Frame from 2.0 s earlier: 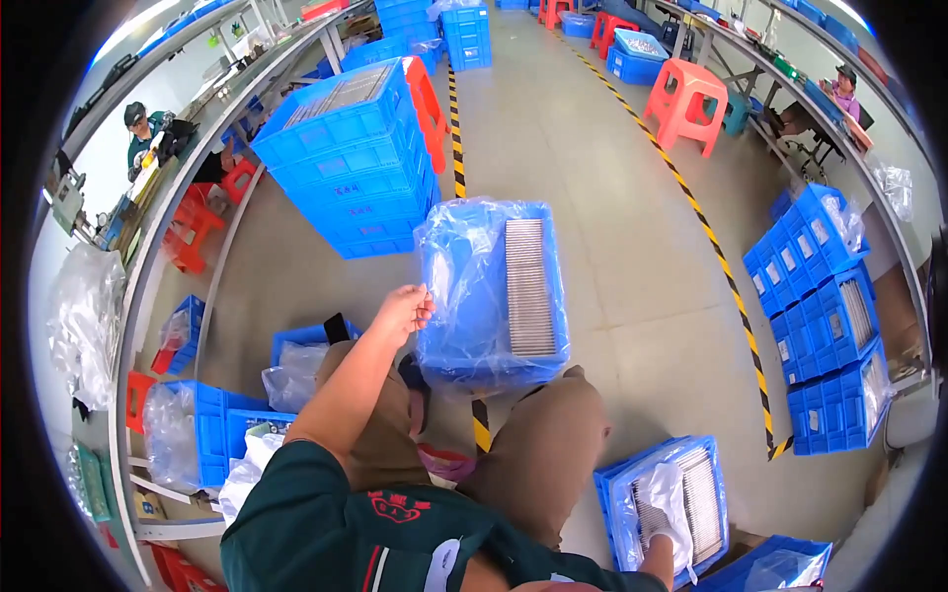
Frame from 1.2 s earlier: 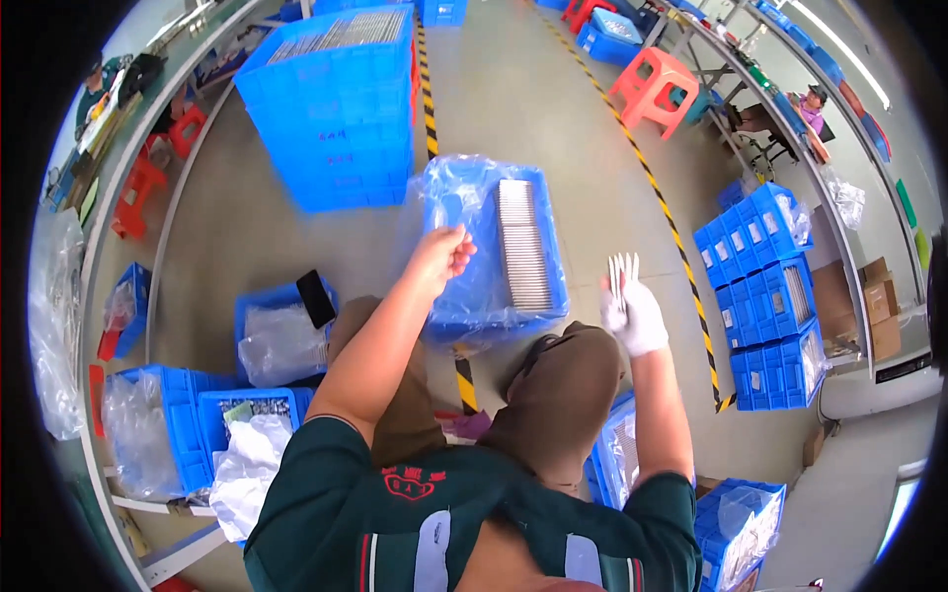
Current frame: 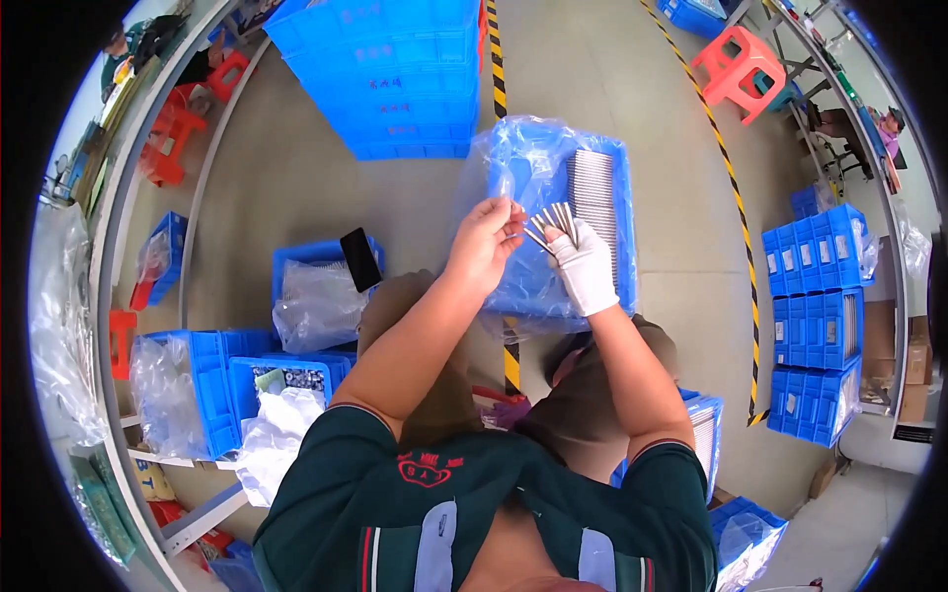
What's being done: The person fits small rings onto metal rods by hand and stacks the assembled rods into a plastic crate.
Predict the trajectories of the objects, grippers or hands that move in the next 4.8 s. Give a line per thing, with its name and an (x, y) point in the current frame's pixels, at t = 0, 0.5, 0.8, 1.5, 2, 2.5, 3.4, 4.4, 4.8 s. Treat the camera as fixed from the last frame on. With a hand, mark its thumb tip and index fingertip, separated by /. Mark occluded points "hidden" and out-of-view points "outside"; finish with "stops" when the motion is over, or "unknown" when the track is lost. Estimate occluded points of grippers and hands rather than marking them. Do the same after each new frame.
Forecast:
bunch of metal rods: (555, 228) (570, 227) (567, 227) (558, 239) (554, 242) (550, 246) (555, 251) (546, 252) (543, 258)
left hand: (503, 196)/(513, 207) (536, 224)/(537, 228) (536, 225)/(537, 230) (537, 230)/(532, 238) (532, 223)/(527, 232) (531, 230)/(530, 232) (531, 224)/(532, 228) stops
right hand: (547, 230)/(549, 238) (565, 228)/(571, 230) (562, 227)/(570, 227) (555, 239)/(565, 242) (552, 241)/(563, 245) (549, 246)/(565, 247) (552, 242)/(549, 253) (545, 244)/(544, 257) (544, 245)/(544, 264)

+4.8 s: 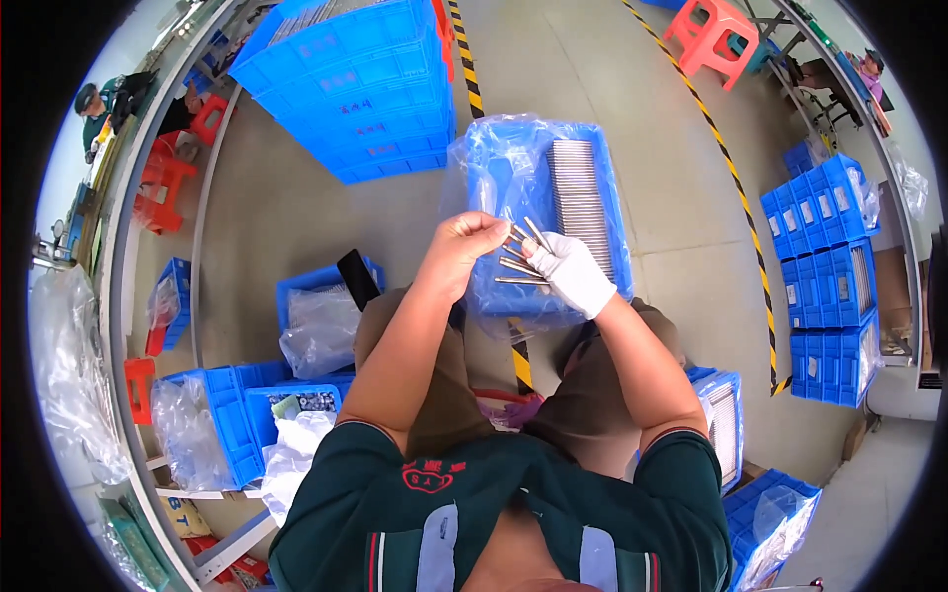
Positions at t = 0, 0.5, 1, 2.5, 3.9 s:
bunch of metal rods: (526, 256) (525, 255) (525, 250) (520, 280) (543, 223)
left hand: (503, 225)/(506, 229) (505, 239)/(506, 241) (509, 231)/(511, 236) (507, 237)/(511, 237) (517, 209)/(529, 220)
right hand: (523, 243)/(528, 262) (523, 248)/(533, 260) (523, 241)/(528, 246) (510, 263)/(513, 281) (558, 195)/(543, 210)

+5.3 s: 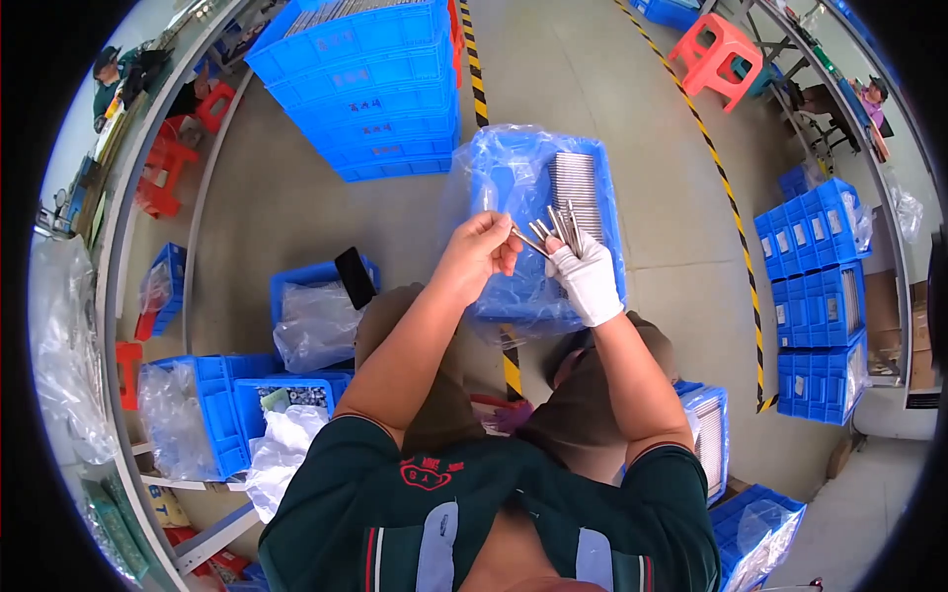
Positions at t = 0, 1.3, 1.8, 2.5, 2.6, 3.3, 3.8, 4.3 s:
bunch of metal rods: (555, 232) (545, 226) (555, 229) (554, 230) (549, 231) (542, 244) (537, 247) (533, 257)
left hand: (505, 215)/(511, 230) (509, 226)/(524, 232) (511, 231)/(519, 235) (519, 235)/(523, 239) (510, 226)/(513, 233) (509, 232)/(510, 237) stops
right hand: (550, 241)/(549, 252) (541, 235)/(546, 234) (547, 237)/(546, 237) (545, 240)/(550, 244) (543, 241)/(549, 247) (535, 252)/(541, 258) (534, 256)/(544, 257) (531, 255)/(537, 274)

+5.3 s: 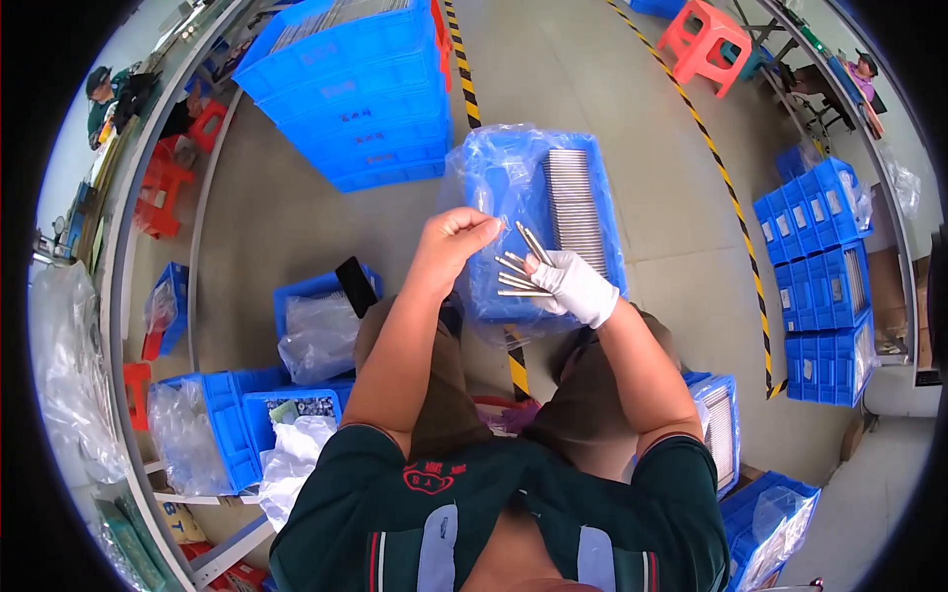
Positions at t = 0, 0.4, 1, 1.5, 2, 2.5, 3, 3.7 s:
bunch of metal rods: (524, 266) (519, 285) (516, 289) (513, 292) (529, 281) (507, 291) (522, 325) (531, 254)
left hand: (496, 227)/(499, 229) (496, 238)/(500, 239) (498, 246)/(504, 244) (497, 256)/(500, 250) (511, 249)/(516, 243) (511, 237)/(516, 247) (535, 282)/(539, 290) (495, 210)/(506, 226)
right hand: (525, 259)/(530, 286) (521, 273)/(523, 307) (513, 277)/(516, 308) (506, 281)/(521, 302) (517, 273)/(520, 294) (489, 314)/(504, 314) (490, 314)/(498, 318) (530, 268)/(532, 263)

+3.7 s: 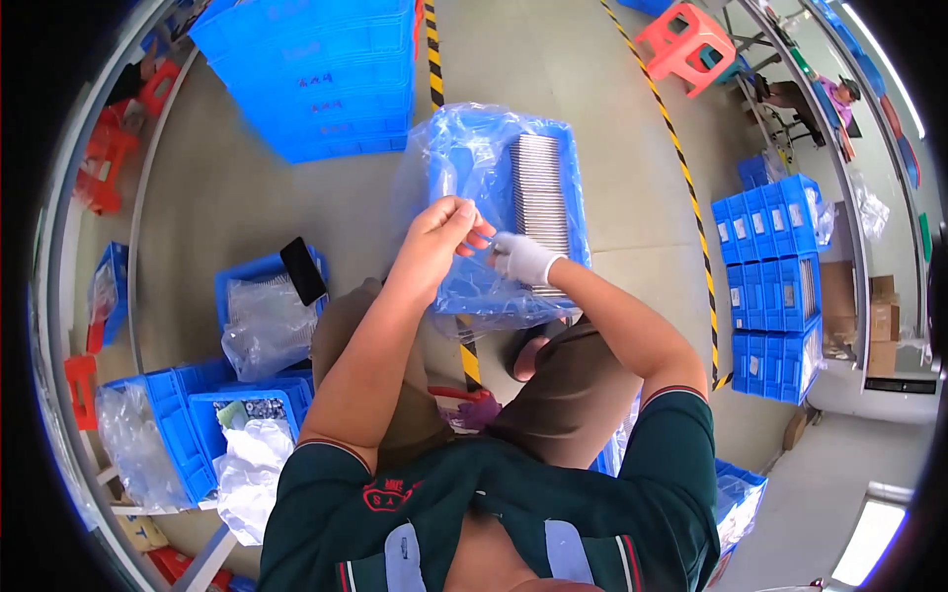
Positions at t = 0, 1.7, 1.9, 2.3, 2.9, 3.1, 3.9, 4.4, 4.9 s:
bunch of metal rods: (496, 247) (538, 156) (538, 152) (538, 152) (538, 152) (538, 152) hidden hidden hidden
left hand: (470, 204)/(479, 221) (475, 222)/(485, 237) (474, 222)/(485, 239) (468, 222)/(480, 239) (465, 222)/(477, 236) (461, 221)/(474, 235) (466, 207)/(476, 224) (473, 207)/(474, 219) (439, 206)/(436, 218)
right hand: (492, 260)/(493, 254) (536, 179)/(539, 169) (540, 173)/(537, 168) (550, 178)/(543, 172) (516, 182)/(533, 167) (521, 182)/(538, 169) (628, 220)/(634, 207) (638, 453)/(635, 448) (645, 462)/(656, 460)

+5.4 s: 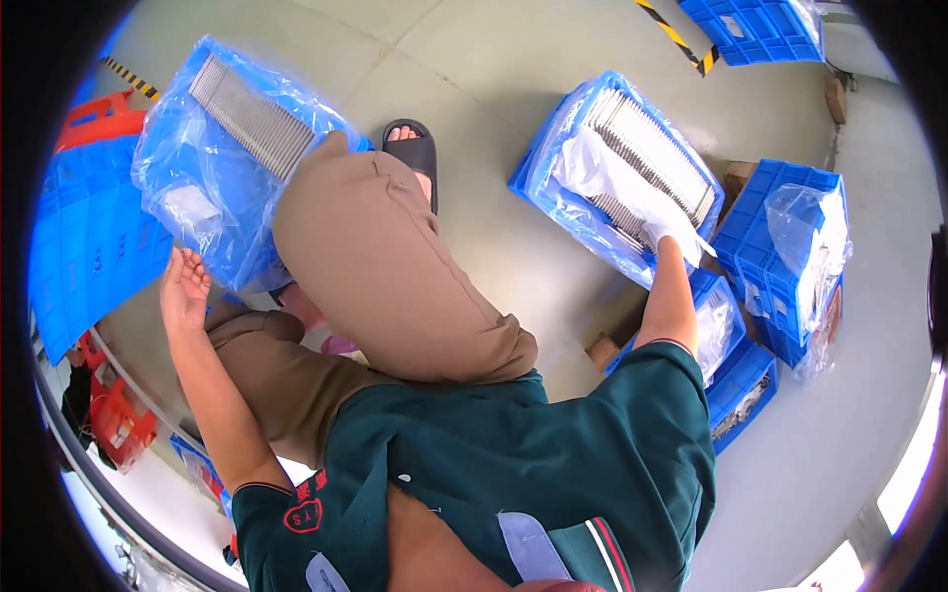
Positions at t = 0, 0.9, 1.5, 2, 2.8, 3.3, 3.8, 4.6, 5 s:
bunch of metal rods: hidden hidden (622, 205) (550, 79) (155, 230) (164, 226) (163, 224) (165, 239) (166, 243)
left hand: (174, 247)/(186, 251) (176, 259)/(188, 264) (175, 259)/(184, 257) (145, 213)/(163, 214) (134, 261)/(148, 250) (142, 259)/(152, 253) stops

